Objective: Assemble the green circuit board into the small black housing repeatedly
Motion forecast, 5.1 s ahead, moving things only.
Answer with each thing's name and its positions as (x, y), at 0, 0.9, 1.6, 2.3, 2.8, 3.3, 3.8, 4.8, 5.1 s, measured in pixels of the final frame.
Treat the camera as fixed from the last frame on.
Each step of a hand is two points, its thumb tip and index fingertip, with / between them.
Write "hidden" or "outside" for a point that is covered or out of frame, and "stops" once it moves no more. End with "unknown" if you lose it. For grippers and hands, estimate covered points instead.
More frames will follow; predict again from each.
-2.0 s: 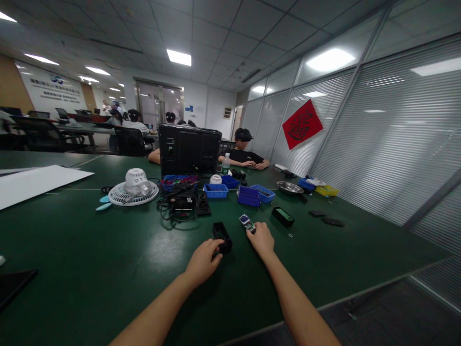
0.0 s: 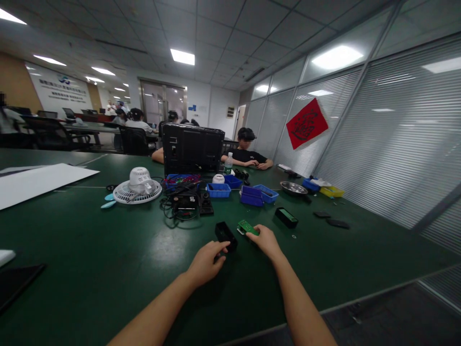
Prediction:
small black housing: (226, 236) (224, 238) (224, 236) (224, 236) (215, 238) (205, 236) (201, 238) (112, 240) (105, 238)
green circuit board: (248, 229) (229, 224) (226, 228) (224, 231) (215, 232) (205, 233) (200, 236) (108, 240) (102, 236)
left hand: (222, 258)/(230, 244) (216, 251)/(220, 250) (218, 255)/(221, 251) (218, 254)/(222, 242) (218, 247)/(212, 230) (211, 240)/(200, 225) (202, 245)/(195, 225) (113, 244)/(98, 233) (104, 241)/(95, 238)
right hand: (248, 234)/(253, 231) (228, 228)/(233, 225) (225, 233)/(231, 230) (224, 232)/(227, 231) (223, 231)/(221, 237) (215, 240)/(209, 238) (216, 244)/(210, 242) stops

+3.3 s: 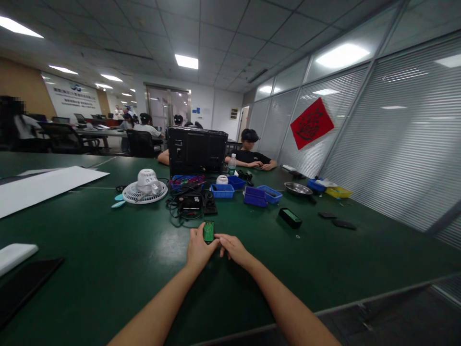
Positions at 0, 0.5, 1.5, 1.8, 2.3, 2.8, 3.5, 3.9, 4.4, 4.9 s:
small black housing: (209, 235) (205, 237) (122, 237) (116, 235) (113, 238) (112, 236) (108, 236) (105, 239) (107, 235) (126, 234)
green circuit board: (209, 232) (205, 235) (119, 237) (113, 233) hidden hidden hidden hidden hidden hidden
left hand: (215, 239)/(204, 224) (206, 244)/(199, 224) (124, 240)/(110, 231) (116, 238)/(107, 235) (100, 239)/(100, 243) (114, 242)/(96, 231) (99, 239)/(94, 242) (87, 239)/(86, 244) (113, 238)/(93, 238) (128, 244)/(116, 237)

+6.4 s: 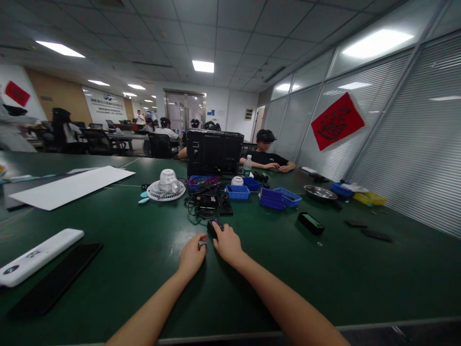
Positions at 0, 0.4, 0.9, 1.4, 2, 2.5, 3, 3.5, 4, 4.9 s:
small black housing: (212, 228) (231, 228) (244, 227) (250, 226) (255, 225) (271, 225) (271, 227) (270, 225) (274, 228) (277, 213)
green circuit board: hidden hidden (240, 229) (249, 225) (256, 223) (272, 223) hidden hidden hidden hidden
left hand: (203, 247)/(206, 237) (207, 246)/(210, 239) (217, 242)/(219, 236) stops
right hand: (216, 240)/(214, 223) (233, 237)/(234, 222) (249, 225)/(251, 223) (252, 226)/(255, 221) (255, 228)/(263, 220) (270, 226)/(277, 226) (275, 224)/(276, 233) (270, 227)/(275, 221) (279, 224)/(278, 227) (284, 214)/(278, 214)

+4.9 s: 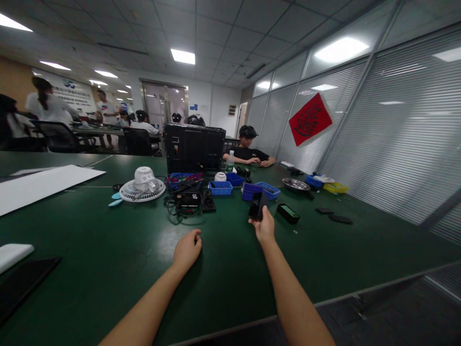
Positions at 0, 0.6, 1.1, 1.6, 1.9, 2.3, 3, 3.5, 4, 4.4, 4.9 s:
small black housing: (257, 207) (231, 222) (222, 229) (224, 230) (224, 231) (224, 231) (226, 232) (229, 231) (225, 231) stops
green circuit board: hidden (257, 219) (255, 215) (258, 215) (256, 217) (255, 218) (250, 219) (246, 211) (231, 219) (228, 221) (228, 224)
left hand: (199, 239)/(201, 233) (218, 233)/(217, 221) (221, 238)/(223, 238) (220, 244)/(223, 235) (220, 244)/(223, 235) (220, 244)/(223, 235) (222, 249)/(228, 237) (218, 241)/(224, 236) stops
right hand: (263, 207)/(258, 207) (235, 223)/(229, 223) (259, 213)/(259, 211) (258, 218)/(263, 219) (255, 221)/(262, 216) (259, 219)/(261, 222) (250, 223)/(256, 220) (246, 215)/(249, 213) (230, 223)/(233, 217) (229, 226)/(231, 220) (228, 228)/(231, 224)

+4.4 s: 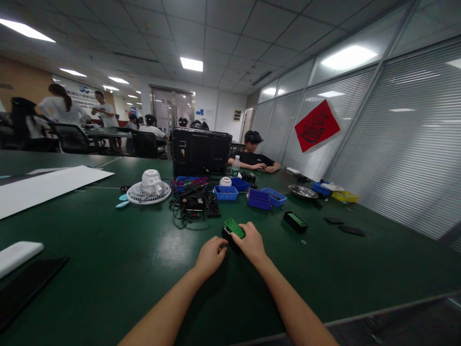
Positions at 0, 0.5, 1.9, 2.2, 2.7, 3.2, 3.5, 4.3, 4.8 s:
small black housing: (230, 236) (229, 235) (220, 238) (221, 236) (212, 231) (204, 232) (186, 232) (136, 236) (116, 237)
green circuit board: (234, 228) (234, 231) (219, 235) (219, 232) (212, 230) (205, 231) (185, 230) (135, 234) (114, 236)
left hand: (224, 249)/(229, 245) (224, 250)/(229, 245) (226, 246)/(222, 234) (227, 250)/(227, 239) (209, 244)/(211, 224) (202, 243)/(202, 221) (187, 244)/(191, 224) (137, 244)/(127, 221) (123, 236)/(92, 228)
right hand: (234, 233)/(237, 227) (233, 235)/(237, 231) (231, 235)/(226, 231) (230, 235)/(224, 233) (230, 235)/(226, 239) (244, 227)/(241, 234) stops

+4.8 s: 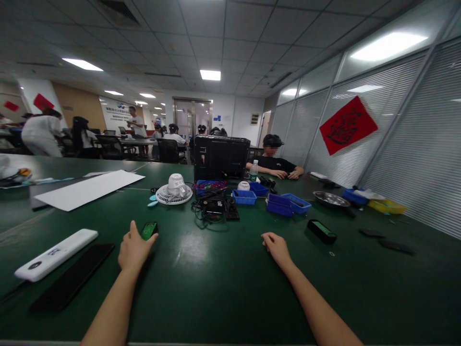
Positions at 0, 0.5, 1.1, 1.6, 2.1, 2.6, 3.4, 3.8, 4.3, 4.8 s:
small black housing: (150, 232) (152, 236) (153, 232) (148, 232) (153, 234) (158, 235) (195, 239) (221, 246) (233, 239) (253, 234)
left hand: (155, 231)/(132, 222) (149, 229)/(140, 231) (154, 230)/(140, 227) (141, 232)/(139, 236) unknown
right hand: (263, 235)/(261, 239) (263, 235)/(260, 239) (262, 236)/(260, 240) (262, 236)/(260, 241) (261, 237)/(259, 242) (261, 237)/(259, 242) (253, 240)/(250, 245) (236, 250)/(230, 245) (236, 247)/(235, 236) (256, 243)/(259, 230)

